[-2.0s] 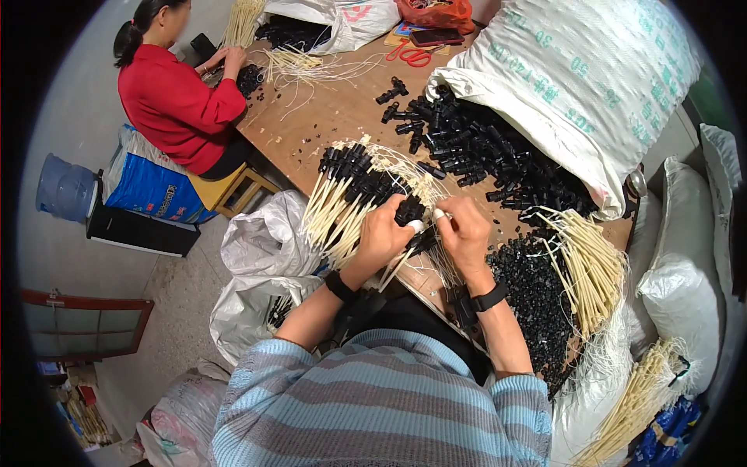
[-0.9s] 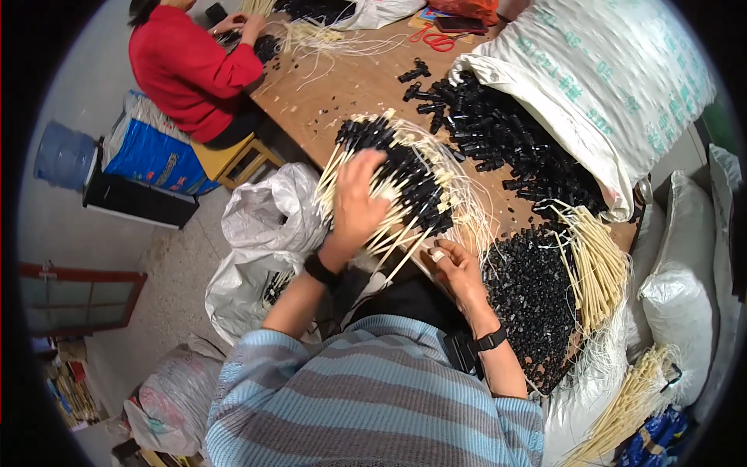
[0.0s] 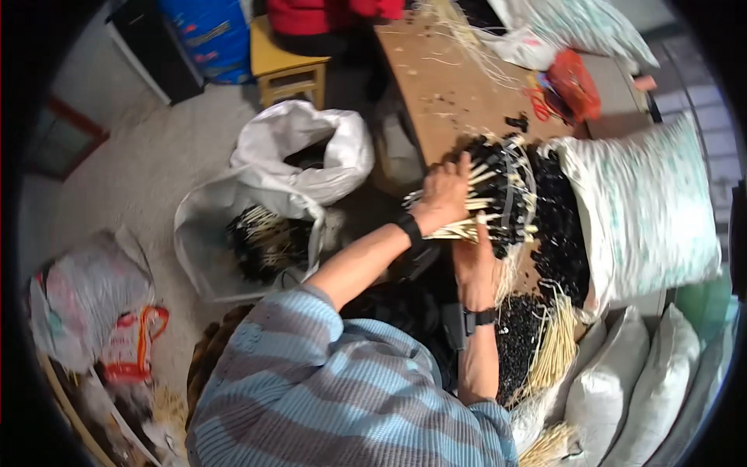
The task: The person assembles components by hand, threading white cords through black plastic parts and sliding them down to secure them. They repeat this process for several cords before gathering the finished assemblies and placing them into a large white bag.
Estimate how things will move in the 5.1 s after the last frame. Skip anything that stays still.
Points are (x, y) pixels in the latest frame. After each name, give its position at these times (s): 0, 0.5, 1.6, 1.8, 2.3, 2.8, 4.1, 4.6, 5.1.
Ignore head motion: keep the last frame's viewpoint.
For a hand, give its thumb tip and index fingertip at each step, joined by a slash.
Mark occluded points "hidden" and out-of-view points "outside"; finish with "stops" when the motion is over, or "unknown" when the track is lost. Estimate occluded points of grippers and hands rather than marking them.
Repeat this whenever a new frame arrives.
bundle of cream cords with black fittings: (488, 196) (500, 188) (215, 227) (262, 240) (234, 262) (225, 257) (263, 259) (271, 243) (280, 250)
white woven sack with blue patch: (247, 236) (247, 236) (247, 236) (247, 236) (247, 236) (247, 236) (247, 236) (251, 229) (249, 218)
left hand: (466, 205)/(462, 153) (464, 202)/(461, 149) (206, 263)/(202, 254) (247, 272)/(245, 263) (238, 296)/(241, 305) (226, 289)/(235, 295) (302, 245)/(299, 234) (294, 263)/(299, 232) (306, 253)/(302, 228)
right hand: (482, 223)/(469, 218) (467, 201)/(465, 189) (210, 255)/(200, 260) (256, 255)/(248, 261) (230, 280)/(229, 288) (222, 296)/(222, 299) (285, 256)/(292, 250) (327, 185)/(325, 178) (321, 172)/(322, 169)

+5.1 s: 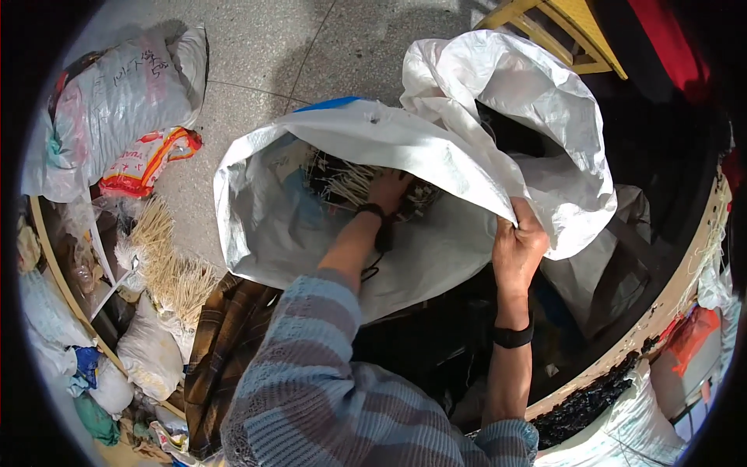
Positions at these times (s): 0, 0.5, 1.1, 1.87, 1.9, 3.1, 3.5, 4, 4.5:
white woven sack with blue patch: (360, 208) (352, 215) (340, 216) (374, 220) stops
left hand: (392, 199)/(408, 169) (399, 203)/(391, 196) (413, 216)/(412, 175) (419, 309)/(420, 306) (435, 330)/(441, 329) (489, 421)/(500, 423) (530, 399)/(535, 400) (533, 399)/(538, 398) (522, 279)/(529, 278)
right hand: (503, 206)/(507, 201) (482, 216)/(486, 207) (467, 224)/(480, 213) (465, 375)/(477, 367) (464, 395)/(474, 388) (427, 447)/(431, 444) (436, 449)/(440, 446) (426, 449)/(429, 446) (431, 436)/(433, 429)

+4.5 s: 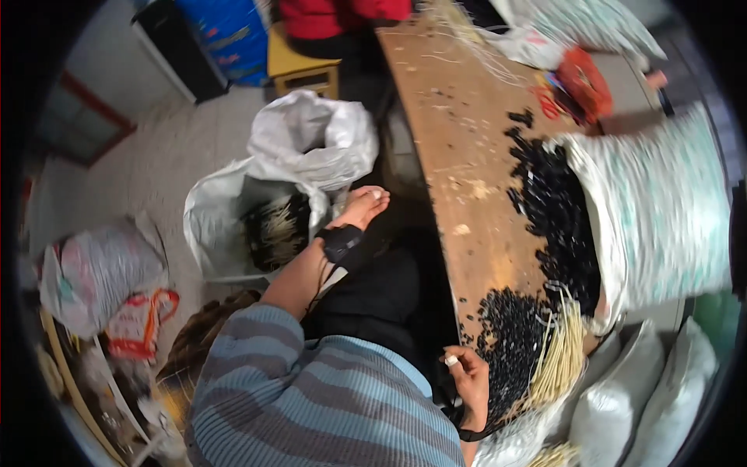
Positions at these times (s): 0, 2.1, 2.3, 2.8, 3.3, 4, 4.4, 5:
handful of black plastic connectors: (519, 121) (519, 121) (519, 121) (519, 121) (520, 121) (519, 170) (499, 202) (508, 203)
left hand: (379, 192)/(383, 188) (278, 253)/(286, 249) (291, 251)/(296, 249) (360, 262)/(362, 265) (513, 129)/(517, 109) (519, 185)/(524, 159) (519, 221)/(538, 199) (485, 260)/(519, 222)
right hand: (447, 356)/(446, 350) (354, 418)/(354, 416) (350, 410)/(350, 408) (369, 408)/(372, 403) (415, 403)/(415, 396) (510, 371)/(509, 364) (546, 371)/(547, 367) (559, 347)/(561, 347)

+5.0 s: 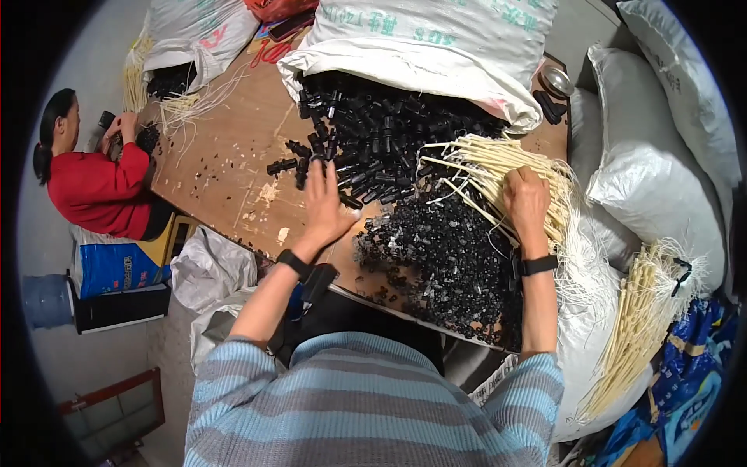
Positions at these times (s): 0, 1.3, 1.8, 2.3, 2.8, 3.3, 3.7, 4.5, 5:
cream tube with white cord: hidden (411, 240) (409, 265) (371, 216) (356, 248) (347, 250) (357, 256) (365, 270) (353, 249)
black plastic connector: hidden (342, 223) (370, 247) (363, 226) (388, 245) (394, 256) (389, 261) (396, 269) (406, 268)
small black plastic cap: hidden hidden hidden (420, 262) (408, 255) (403, 256) (398, 263) hidden hidden
handful of black plastic connectors: (303, 163) (288, 165) stops
left hand: (353, 210)/(330, 160) (337, 227)/(339, 216) (362, 239)/(380, 231) (363, 236)/(366, 225) (377, 254)/(391, 236) (383, 260)/(403, 248) (388, 256)/(395, 246) (319, 221)/(323, 214) (401, 256)/(410, 250)
right hand: (510, 186)/(510, 185) (443, 278)/(441, 274) (433, 280)/(433, 273) (442, 268)/(436, 262) (415, 262)/(413, 254) (414, 263)/(411, 254) (407, 264)/(407, 258) (405, 267)/(400, 266) (409, 256)/(401, 251)

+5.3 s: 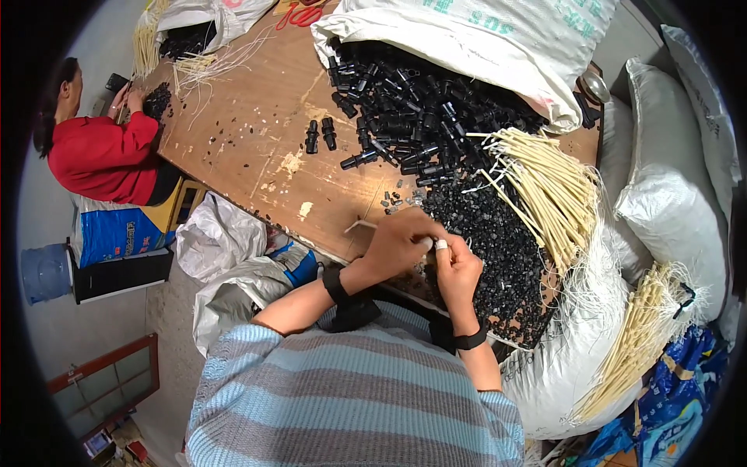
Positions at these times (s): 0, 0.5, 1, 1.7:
cream tube with white cord: (385, 230) (376, 233) (373, 233) (271, 149)
black plastic connector: (427, 245) (409, 226) (420, 238) (273, 148)
left hand: (425, 243)/(443, 232) (415, 228)/(426, 219) (414, 244)/(428, 228) (277, 154)/(271, 144)
right hand: (440, 246)/(435, 238) (439, 248)/(440, 235) (444, 258)/(437, 241) (388, 274)/(383, 255)

